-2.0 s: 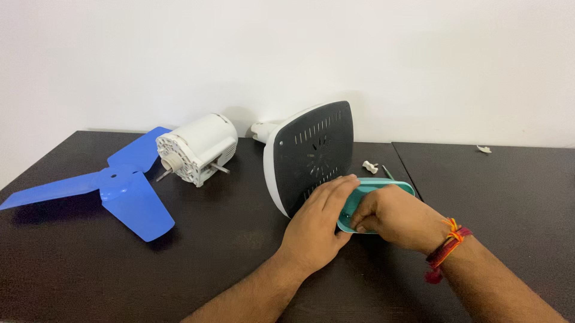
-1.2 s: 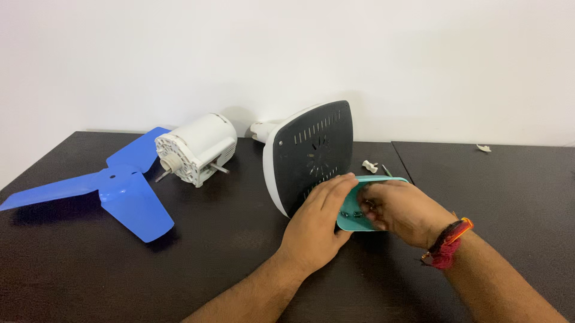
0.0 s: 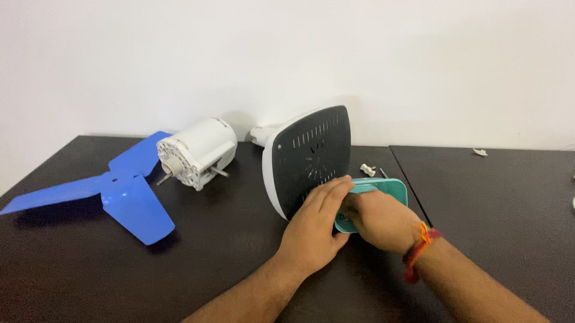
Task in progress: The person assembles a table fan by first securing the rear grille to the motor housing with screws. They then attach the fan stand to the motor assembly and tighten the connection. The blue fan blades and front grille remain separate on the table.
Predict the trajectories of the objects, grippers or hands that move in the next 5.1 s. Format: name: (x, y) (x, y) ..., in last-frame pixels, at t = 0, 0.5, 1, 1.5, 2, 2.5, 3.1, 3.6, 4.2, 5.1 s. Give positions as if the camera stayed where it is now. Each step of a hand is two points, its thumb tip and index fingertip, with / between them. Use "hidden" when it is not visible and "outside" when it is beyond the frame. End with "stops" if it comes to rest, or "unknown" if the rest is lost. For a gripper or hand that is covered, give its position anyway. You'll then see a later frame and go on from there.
teal plastic container: (374, 199) (378, 198) (375, 196) (437, 186) (472, 188) stops
small metal screw: hidden hidden hidden hidden hidden hidden (355, 185) (331, 200) (295, 223) (314, 231)
left hand: (348, 228)/(351, 182) (348, 230)/(354, 185) (347, 230)/(350, 180) (435, 213)/(416, 153) (402, 203)/(399, 160) (299, 171)/(297, 145) (289, 200)/(274, 166) (286, 191)/(279, 179) stops
right hand: (356, 215)/(347, 212) (351, 216)/(342, 213) (350, 219)/(343, 210) (440, 161)/(440, 171) (414, 171)/(415, 170) (358, 187)/(354, 177) (374, 179)/(359, 166) (297, 216)/(297, 211) (296, 226)/(299, 227) (315, 229)/(307, 224)

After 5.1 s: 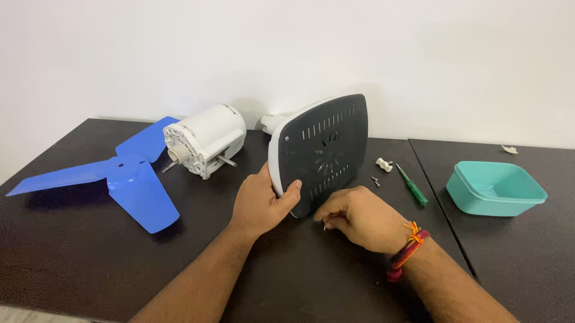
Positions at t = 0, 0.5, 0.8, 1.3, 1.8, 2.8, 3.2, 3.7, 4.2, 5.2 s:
green screwdriver: (412, 186) (412, 186) (412, 186) (412, 186) (400, 183) (337, 227) (337, 226) stops
small metal screw: (324, 226) (301, 214) (301, 212) (299, 212) (304, 210) (305, 210) (306, 211) (308, 209) (306, 214) (301, 217)
left hand: (298, 185)/(287, 171) (299, 186)/(287, 171) (297, 186)/(287, 171) (299, 185)/(288, 170) (303, 193)/(290, 172) (306, 194)/(298, 188) (307, 194)/(301, 186) (308, 191)/(301, 187) (307, 192)/(302, 180) (307, 194)/(301, 187)
right hand: (327, 225)/(317, 218) (309, 219)/(306, 212) (304, 217)/(305, 210) (301, 214)/(304, 205) (402, 188)/(410, 166) (337, 233)/(332, 219) (337, 234)/(329, 216) (332, 227)/(341, 223) (327, 226)/(337, 223) (331, 227)/(333, 218)

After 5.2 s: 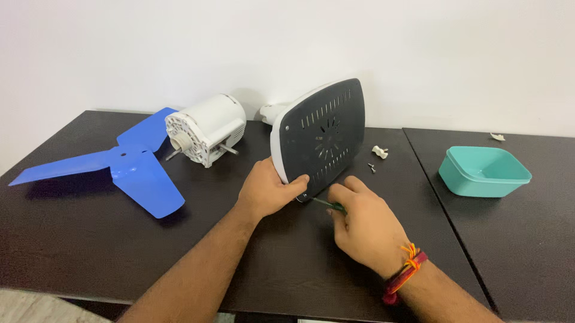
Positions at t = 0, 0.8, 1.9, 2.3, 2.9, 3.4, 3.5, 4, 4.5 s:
black and white fan base: (321, 137) (320, 139) (317, 140) (302, 143) (291, 148) (291, 148) (291, 148) (291, 146) (287, 143)
green screwdriver: (334, 206) (331, 205) (323, 205) (387, 176) hidden hidden hidden (418, 192) (418, 192)
small metal screw: (305, 196) (304, 196) (301, 197) (263, 193) (263, 193) (263, 193) (263, 193) (263, 193) hidden
small metal screw: (373, 170) (373, 170) (373, 170) (373, 170) hidden hidden hidden hidden (337, 98)
left hand: (305, 181)/(299, 175) (306, 179)/(303, 166) (302, 181)/(296, 177) (278, 179)/(274, 151) (259, 181)/(265, 152) (259, 181)/(266, 153) (260, 181)/(265, 152) (237, 114)/(214, 96) (321, 102)/(315, 97)
right hand: (329, 211)/(332, 203) (327, 195)/(337, 200) (323, 198)/(324, 213) (386, 176)/(390, 176) (364, 172)/(369, 172) (365, 173)/(365, 171) (364, 173)/(364, 171) (359, 154)/(367, 142) (340, 105)/(356, 87)

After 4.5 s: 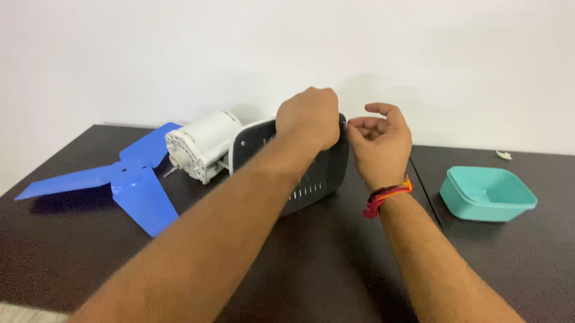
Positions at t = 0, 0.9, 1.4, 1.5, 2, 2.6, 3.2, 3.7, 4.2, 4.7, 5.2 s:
green screwdriver: (427, 219) (427, 219) (392, 200) (395, 185) (372, 138) (370, 138) (369, 135) (370, 135) (368, 136) (365, 135) (368, 130)
left hand: (330, 126)/(324, 120) (325, 133)/(329, 128) (323, 134)/(332, 117) (330, 128)/(335, 114) (335, 129)/(333, 121) (334, 129)/(332, 119) (334, 128)/(332, 120) (337, 126)/(339, 125) stops
right hand: (349, 129)/(365, 111) (342, 128)/(355, 116) (393, 203)/(397, 200) (391, 184)/(392, 181) (361, 136)/(362, 131) (363, 138)/(365, 135) (362, 136)/(363, 134) (362, 135)/(364, 131) (361, 134)/(363, 132) (358, 137)/(371, 134) (364, 134)/(369, 134)

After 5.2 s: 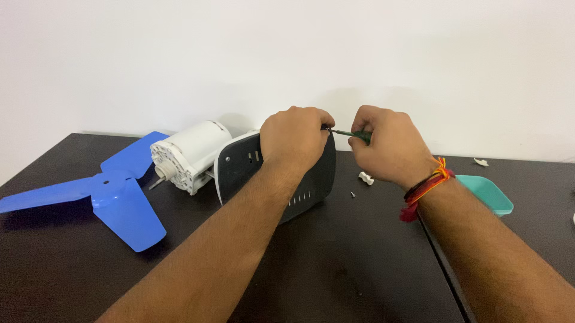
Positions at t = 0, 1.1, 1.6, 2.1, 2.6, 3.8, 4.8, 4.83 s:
green screwdriver: (358, 135) (346, 132) (345, 129) (341, 130) (369, 183) (349, 186) stops
small metal screw: (352, 194) (352, 194) (352, 194) (352, 194) hidden (333, 194) stops
right hand: (353, 137)/(359, 137) (351, 127)/(358, 141) (347, 132)/(352, 136) (349, 129)/(356, 138) (354, 187)/(365, 182) (336, 194)/(337, 198) (329, 191)/(338, 192) (330, 191)/(339, 191)

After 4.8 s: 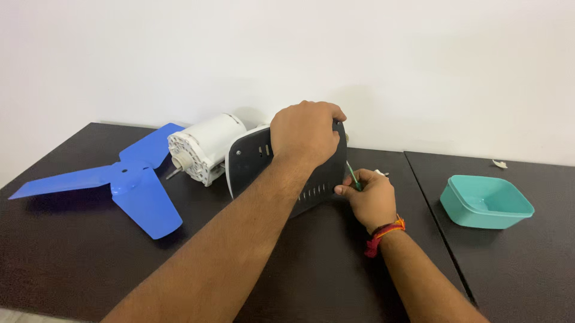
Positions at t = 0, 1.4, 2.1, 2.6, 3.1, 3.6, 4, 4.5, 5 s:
green screwdriver: (355, 181) (360, 203) (353, 199) (346, 194) (346, 195) (346, 195) (345, 198) (339, 192) (339, 196)
right hand: (337, 189)/(346, 189) (352, 200)/(357, 201) (357, 193)/(361, 198) (349, 190)/(355, 196) (347, 201)/(356, 203) (353, 198)/(350, 197) (347, 188)/(342, 201) (346, 206)/(351, 204) (340, 197)/(343, 201)

